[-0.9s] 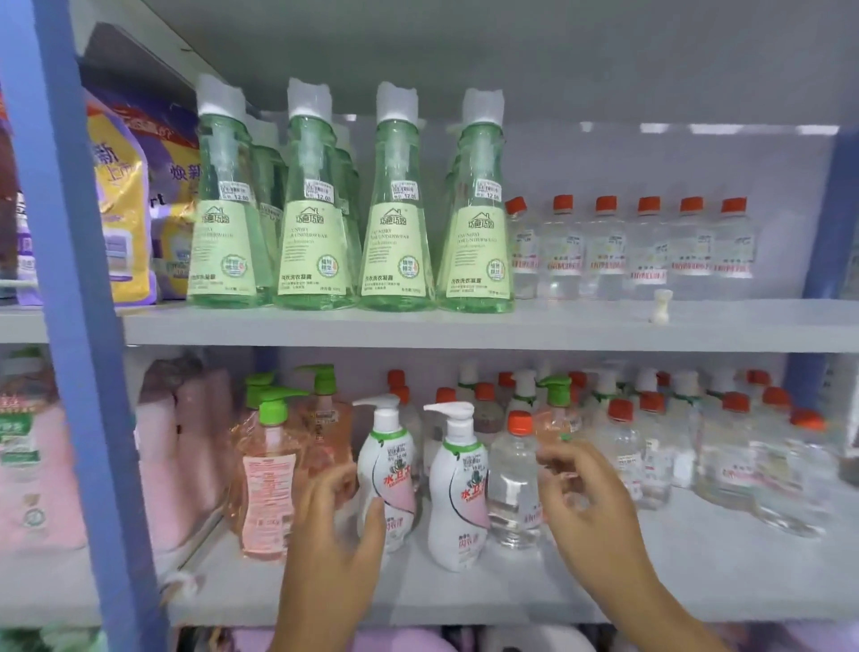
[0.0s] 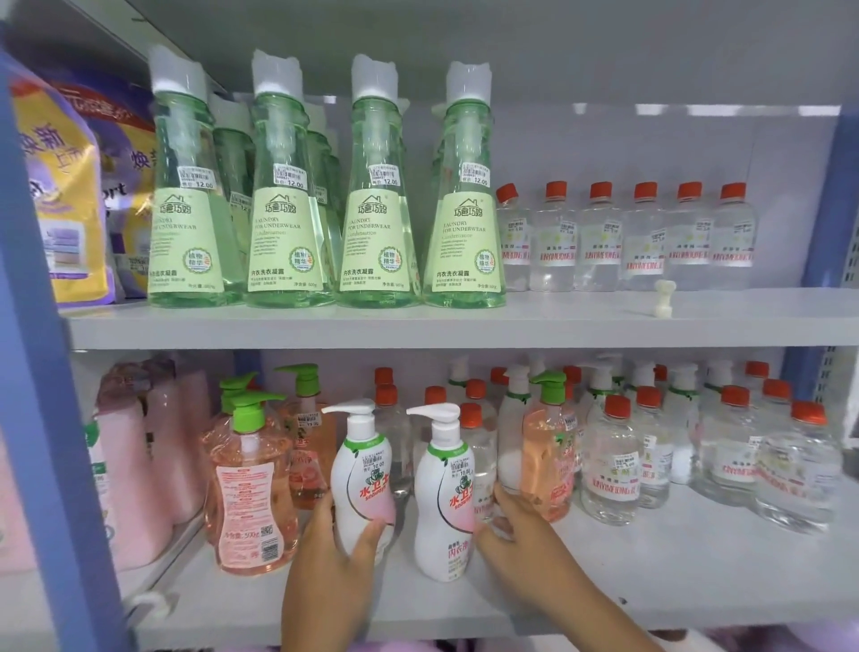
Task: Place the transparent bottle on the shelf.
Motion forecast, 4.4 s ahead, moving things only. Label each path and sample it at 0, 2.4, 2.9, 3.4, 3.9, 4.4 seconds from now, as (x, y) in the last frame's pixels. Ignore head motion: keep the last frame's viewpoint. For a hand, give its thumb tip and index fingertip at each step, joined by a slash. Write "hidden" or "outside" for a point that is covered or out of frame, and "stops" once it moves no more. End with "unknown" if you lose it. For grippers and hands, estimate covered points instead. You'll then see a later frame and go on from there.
clear red-capped bottle: hidden outside (580, 234) (538, 239) (528, 238) (526, 238)
clear red-capped bottle: (476, 464) outside (728, 233) (583, 242) stops
left hand: (379, 521)/(348, 486) outside (603, 254)/(569, 240) (557, 258)/(522, 241) (539, 254)/(511, 242) (538, 255)/(507, 244)
right hand: (471, 526)/(479, 475) outside (728, 258)/(712, 240) (581, 265)/(571, 256) (572, 267)/(583, 245) (574, 267)/(577, 244)

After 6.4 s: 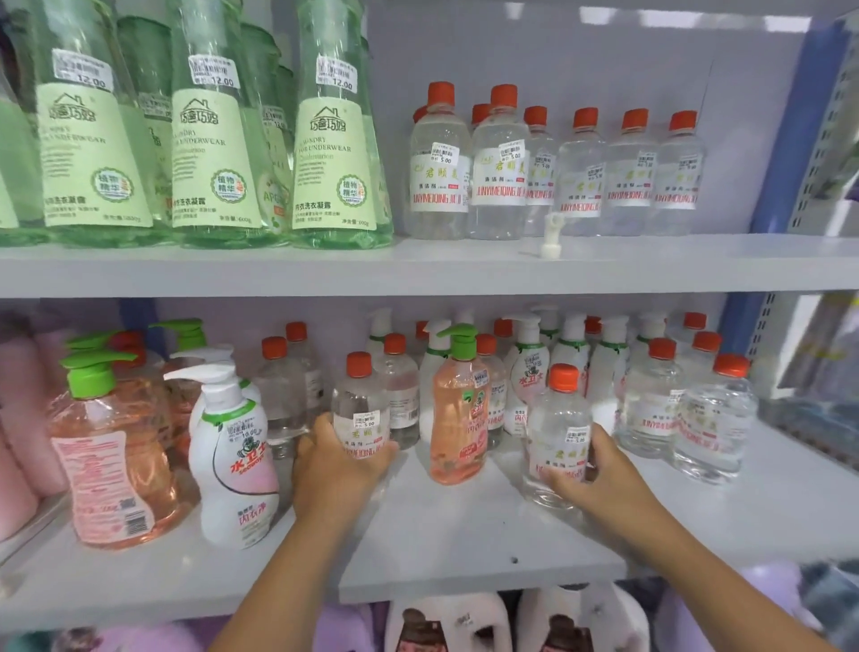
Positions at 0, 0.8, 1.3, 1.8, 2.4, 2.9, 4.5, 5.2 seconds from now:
clear red-capped bottle: (360, 414) (511, 271) (657, 134) (594, 167) (572, 173) (561, 162) stops
clear red-capped bottle: (557, 437) (677, 282) (777, 152) (634, 173) (615, 178) (607, 180) (621, 145) (621, 145)
clear red-capped bottle: (397, 390) (397, 390) (397, 390) (397, 390) (397, 390) (397, 390) (397, 390) (389, 410)

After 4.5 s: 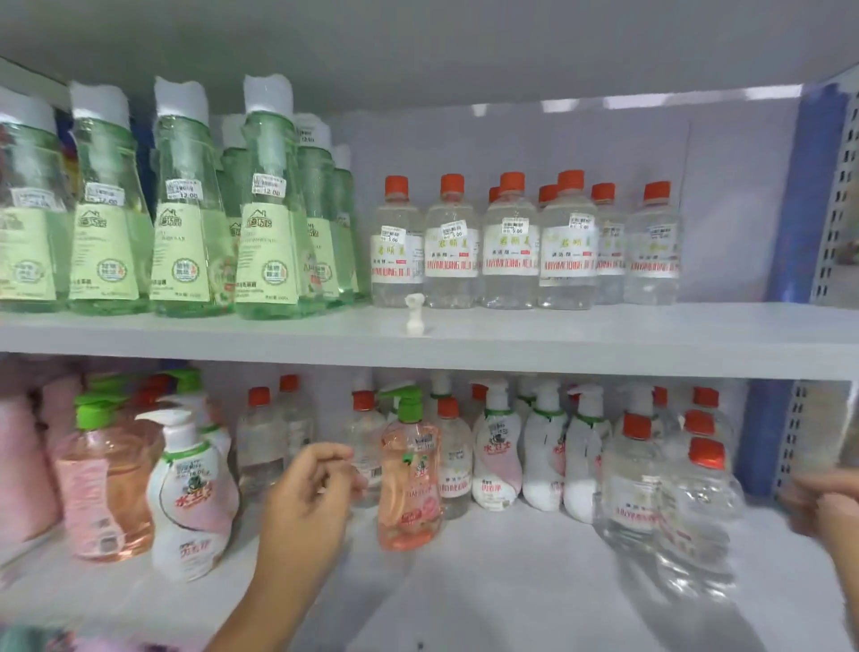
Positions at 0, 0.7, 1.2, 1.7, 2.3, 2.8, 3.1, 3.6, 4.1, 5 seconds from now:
clear red-capped bottle: (364, 444) (348, 465) (352, 532) (635, 569) (697, 230) (651, 241) (637, 243) (637, 243) (629, 240) (629, 240)
clear red-capped bottle: (699, 518) (673, 529) (624, 541) outside (845, 231) (726, 245) (689, 246) (690, 245) stops
left hand: (344, 465)/(357, 455) (375, 493)/(339, 466) (391, 599)/(367, 518) outside/(640, 571) (747, 255)/(697, 228) (687, 275)/(620, 211) (659, 265)/(602, 215) (657, 268)/(603, 200) (419, 188)/(376, 172) (374, 233)/(377, 223)
right hand: outside/(833, 373) (630, 559)/(669, 520) (604, 599)/(624, 538) outside (809, 264)/(804, 249) (726, 259)/(724, 230) (680, 259)/(680, 239) (683, 272)/(693, 230) (683, 264)/(697, 236) outside

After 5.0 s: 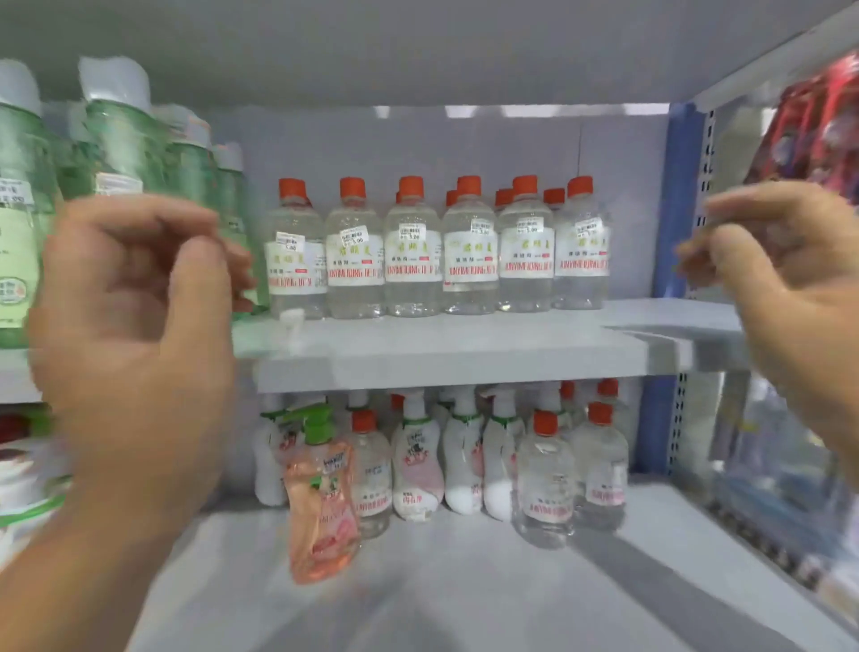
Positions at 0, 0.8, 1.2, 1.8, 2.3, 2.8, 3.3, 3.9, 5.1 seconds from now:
clear red-capped bottle: (545, 479) (547, 479) (523, 514) (683, 174) (554, 225) (555, 243) (545, 247) (552, 232) (552, 232)
clear red-capped bottle: (599, 465) (601, 468) (626, 521) outside (637, 234) (624, 240) (617, 242) (621, 236) (621, 236)
left hand: (214, 244)/(230, 232) (583, 512)/(531, 482) (562, 567)/(520, 504) (858, 212)/(738, 133) (606, 240)/(561, 227) (616, 260)/(575, 247) (581, 281)/(533, 246) (352, 478)/(370, 477) (222, 516)/(200, 511)
right hand: (726, 231)/(702, 217) (586, 517)/(598, 482) (610, 580)/(627, 504) outside/(833, 173) (628, 258)/(632, 245) (605, 264)/(606, 250) (612, 278)/(613, 256) (602, 505)/(584, 522) (329, 486)/(380, 456)

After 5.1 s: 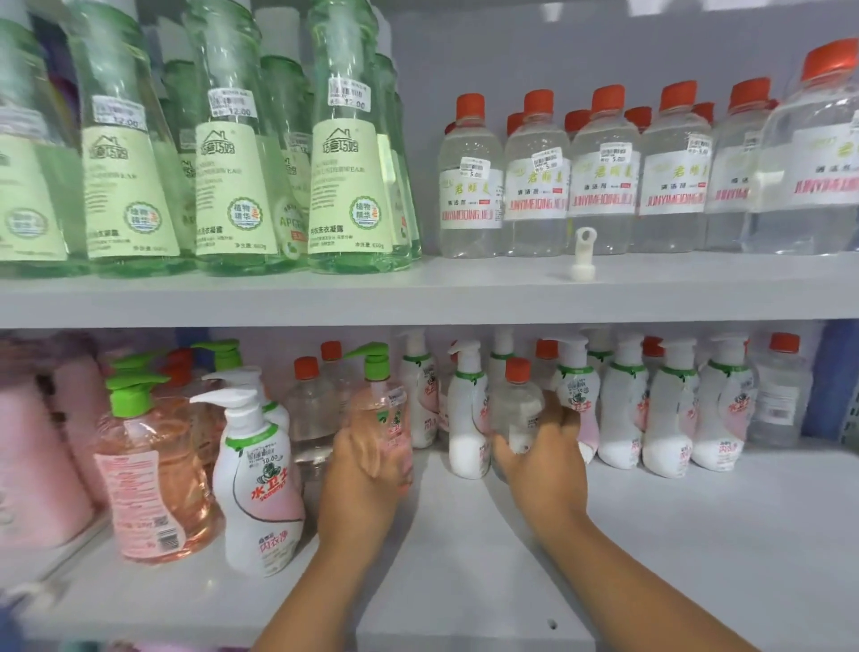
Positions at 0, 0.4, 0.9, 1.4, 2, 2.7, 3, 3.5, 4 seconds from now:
clear red-capped bottle: (311, 414) (308, 399) (367, 419) (389, 492) (563, 522) (617, 160) (579, 185) (579, 193) (575, 195)
clear red-capped bottle: (517, 414) (542, 427) (539, 427) (554, 487) outside outside (757, 152) (738, 157) (738, 154)
left hand: (399, 452)/(379, 447) (356, 386)/(325, 374) (390, 414)/(356, 402) (446, 536)/(380, 473) (702, 631)/(683, 502) (846, 136)/(692, 105) (717, 186)/(622, 147) (659, 201)/(606, 182) (658, 187)/(627, 183)
right hand: (492, 431)/(538, 404) (514, 441)/(566, 403) (511, 442)/(556, 427) (517, 543)/(551, 468) outside/(856, 491) (843, 175)/outside (713, 191)/(768, 161) (713, 186)/(777, 90) (819, 85)/(854, 38)

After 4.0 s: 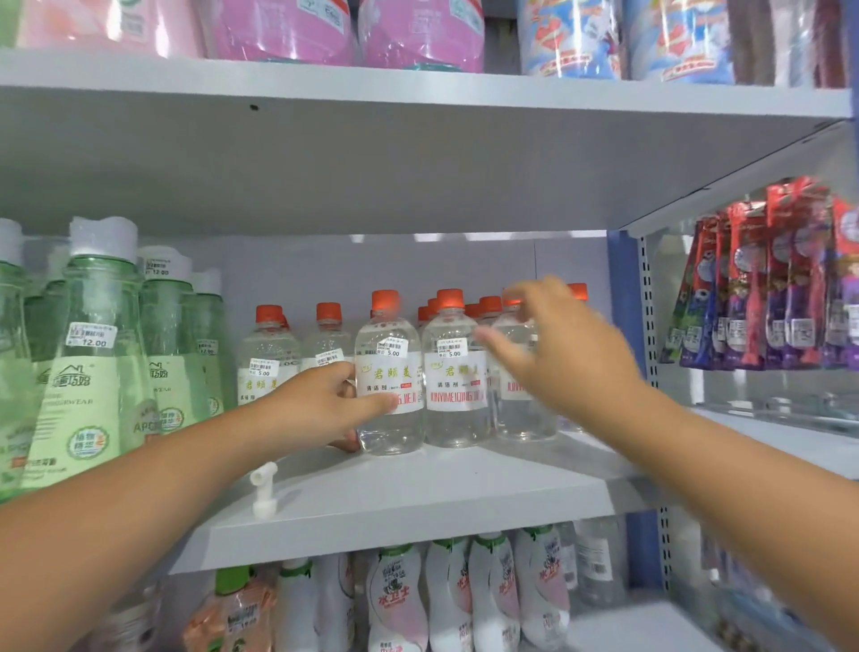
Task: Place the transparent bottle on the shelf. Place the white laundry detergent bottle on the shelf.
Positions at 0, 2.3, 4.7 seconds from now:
clear red-capped bottle: (388, 372) (429, 329) (429, 329)
clear red-capped bottle: (596, 558) (596, 558) (398, 337)

